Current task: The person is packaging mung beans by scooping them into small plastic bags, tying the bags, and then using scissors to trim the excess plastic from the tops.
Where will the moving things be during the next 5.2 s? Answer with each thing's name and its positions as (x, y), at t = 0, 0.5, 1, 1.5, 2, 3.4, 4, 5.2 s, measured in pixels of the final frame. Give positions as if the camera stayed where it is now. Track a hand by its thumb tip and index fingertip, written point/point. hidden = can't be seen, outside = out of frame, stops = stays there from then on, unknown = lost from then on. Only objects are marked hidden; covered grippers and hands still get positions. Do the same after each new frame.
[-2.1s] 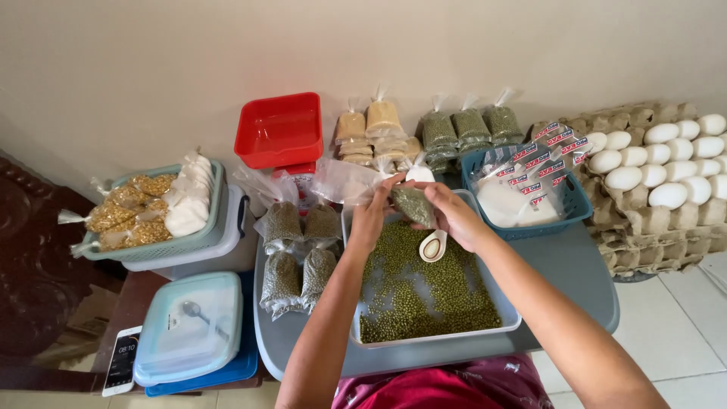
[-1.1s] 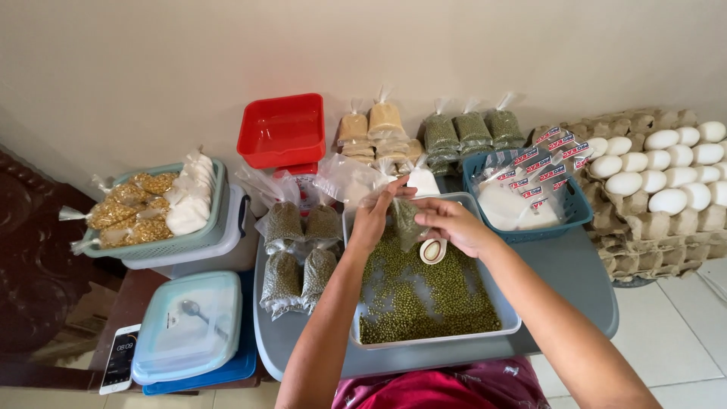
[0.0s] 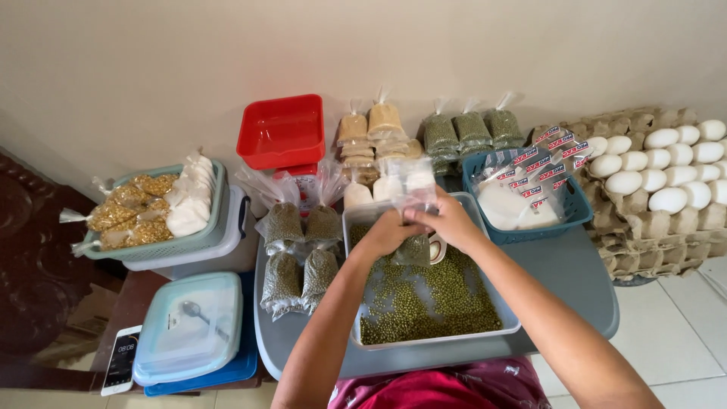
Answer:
small clear bag of mung beans: (411, 249) (405, 229) (407, 226) (433, 178) (415, 262) (415, 247) (400, 235) (403, 219)
left hand: (430, 227)/(430, 221) (424, 214)/(422, 213) (400, 189)/(404, 202) (419, 191)/(415, 192) (431, 241)/(428, 240) (399, 219)/(404, 225) (393, 215)/(401, 219) (390, 204)/(404, 202)
right hand: (406, 214)/(408, 202) (443, 170)/(429, 168) (397, 222)/(405, 210) (415, 204)/(410, 203) (433, 211)/(429, 209) (404, 215)/(403, 202) (405, 222)/(401, 212) (414, 201)/(417, 196)

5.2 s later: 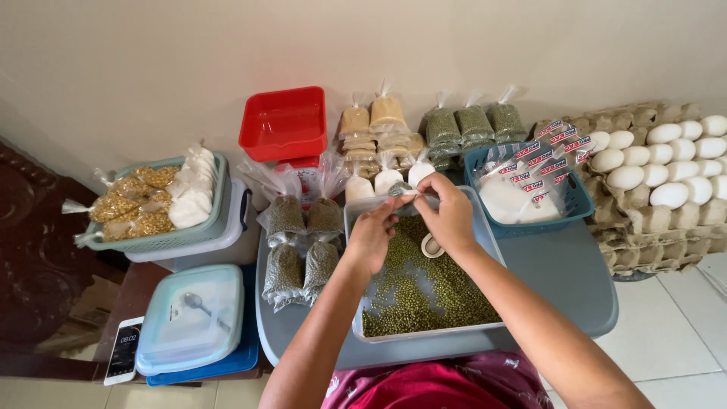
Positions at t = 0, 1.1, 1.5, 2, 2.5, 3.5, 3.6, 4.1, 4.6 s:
small clear bag of mung beans: (404, 216) (399, 221) (402, 225) (401, 230) (402, 231) (415, 232) (416, 233) (417, 238) (408, 241)
left hand: (391, 201)/(405, 198) (388, 206)/(401, 209) (397, 215)/(404, 207) (401, 207)/(401, 207) (401, 209)/(403, 206) (394, 197)/(391, 196) (392, 196)/(391, 195) (378, 195)/(376, 191) (383, 198)/(380, 195)
right hand: (416, 197)/(418, 193) (413, 209)/(407, 207) (413, 213)/(407, 213) (414, 212)/(410, 213) (410, 209)/(407, 215) (401, 200)/(394, 210) (403, 201)/(400, 212) (401, 206)/(397, 216) (399, 214)/(397, 222)

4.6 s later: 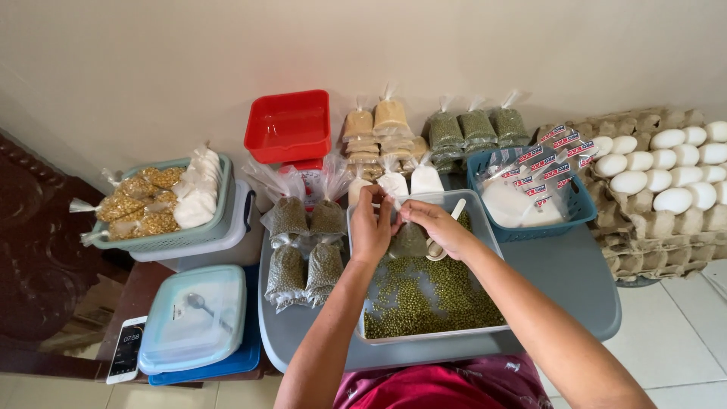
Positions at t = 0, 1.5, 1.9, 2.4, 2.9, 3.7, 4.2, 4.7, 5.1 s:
small clear bag of mung beans: (409, 240) (410, 258) (398, 251) (409, 215) (402, 220) (405, 216) (403, 216) (400, 213) (401, 210)
left hand: (385, 197)/(382, 194) (369, 191)/(366, 194) (357, 188)/(350, 187) (378, 186)/(372, 181) (406, 201)/(408, 185) (408, 188)/(407, 183) (409, 187)/(407, 181) (397, 182)/(407, 182) (399, 181)/(408, 179)
right hand: (401, 213)/(399, 221) (386, 227)/(378, 237) (378, 244)/(374, 238) (401, 215)/(399, 203) (391, 222)/(389, 215) (397, 215)/(395, 215) (395, 215)/(392, 214) (395, 213)/(392, 210) (400, 206)/(395, 199)

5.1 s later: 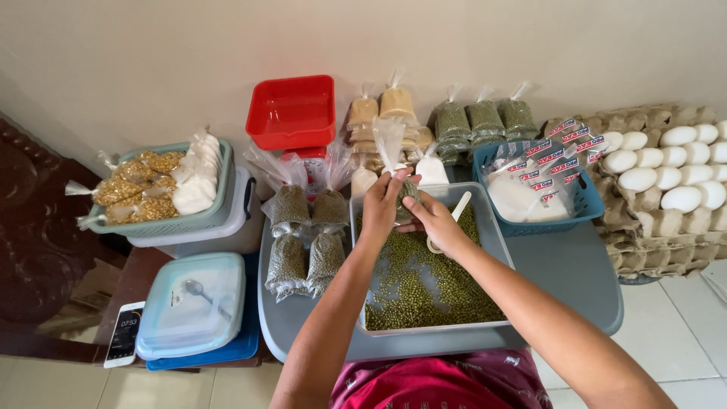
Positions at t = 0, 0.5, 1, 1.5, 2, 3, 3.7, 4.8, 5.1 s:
small clear bag of mung beans: (406, 201) (405, 200) (404, 198) (426, 230) (429, 230) (410, 204) (407, 207) (298, 221) (289, 239)
left hand: (405, 171)/(413, 170) (404, 171)/(414, 176) (400, 171)/(410, 177) (441, 199)/(441, 202) (446, 196)/(448, 204) (402, 174)/(417, 179) (411, 177)/(417, 178) (311, 191)/(300, 204) (290, 204)/(280, 211)
right hand: (404, 198)/(398, 190) (399, 200)/(399, 190) (402, 195)/(401, 201) (441, 175)/(438, 181) (439, 172)/(436, 179) (402, 210)/(399, 214) (397, 205)/(396, 219) (394, 217)/(393, 210) (392, 220)/(391, 211)

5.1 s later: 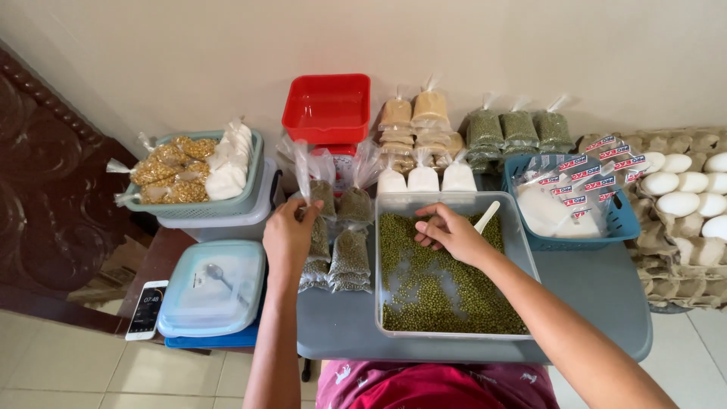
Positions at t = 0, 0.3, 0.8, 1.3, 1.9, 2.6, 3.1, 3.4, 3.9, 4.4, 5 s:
white soup spoon: (478, 227) (478, 227) (478, 227) (474, 241) (460, 241) (474, 236) (459, 278) (458, 240) (72, 273) stops
left hand: (319, 201)/(308, 207) (321, 207)/(295, 211) (309, 215)/(289, 214) (300, 207)/(277, 205) (388, 306)/(374, 295) (380, 297)/(373, 279) (385, 292)/(377, 287) (382, 291)/(372, 276) (374, 293)/(370, 274) (371, 299)/(369, 280) (357, 309)/(360, 311)
right hand: (418, 225)/(417, 216) (418, 226)/(418, 215) (431, 212)/(427, 206) (468, 211)/(458, 205) (480, 240)/(479, 234) (478, 245)/(475, 240) (467, 286)/(467, 284) (460, 254)/(468, 241) (521, 281)/(527, 272) (529, 296)/(515, 275) (558, 305)/(537, 276)

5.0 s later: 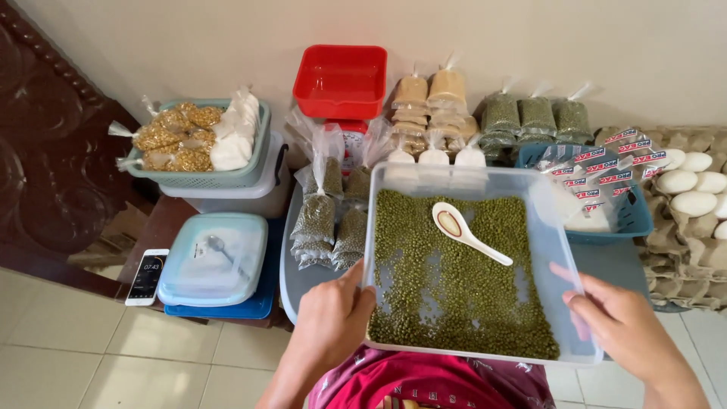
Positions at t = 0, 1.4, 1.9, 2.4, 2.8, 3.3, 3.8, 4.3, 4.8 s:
clear plastic tub of mung beans: (471, 261) (145, 235) (175, 271) (208, 258) (210, 251) stops
left hand: (367, 288)/(369, 290) (29, 283)/(32, 301) (64, 299)/(67, 311) (112, 276)/(111, 281) (119, 275)/(118, 286) (115, 277)/(122, 300) (111, 275)/(118, 284) (91, 262)/(74, 251) (415, 252)/(421, 241)
right hand: (571, 296)/(550, 266) (208, 245)/(216, 234) (216, 291)/(234, 275) (234, 286)/(257, 263) (229, 280)/(250, 237) (232, 270)/(241, 223) (228, 276)/(237, 232) (249, 307)/(238, 289) (465, 408)/(448, 388)

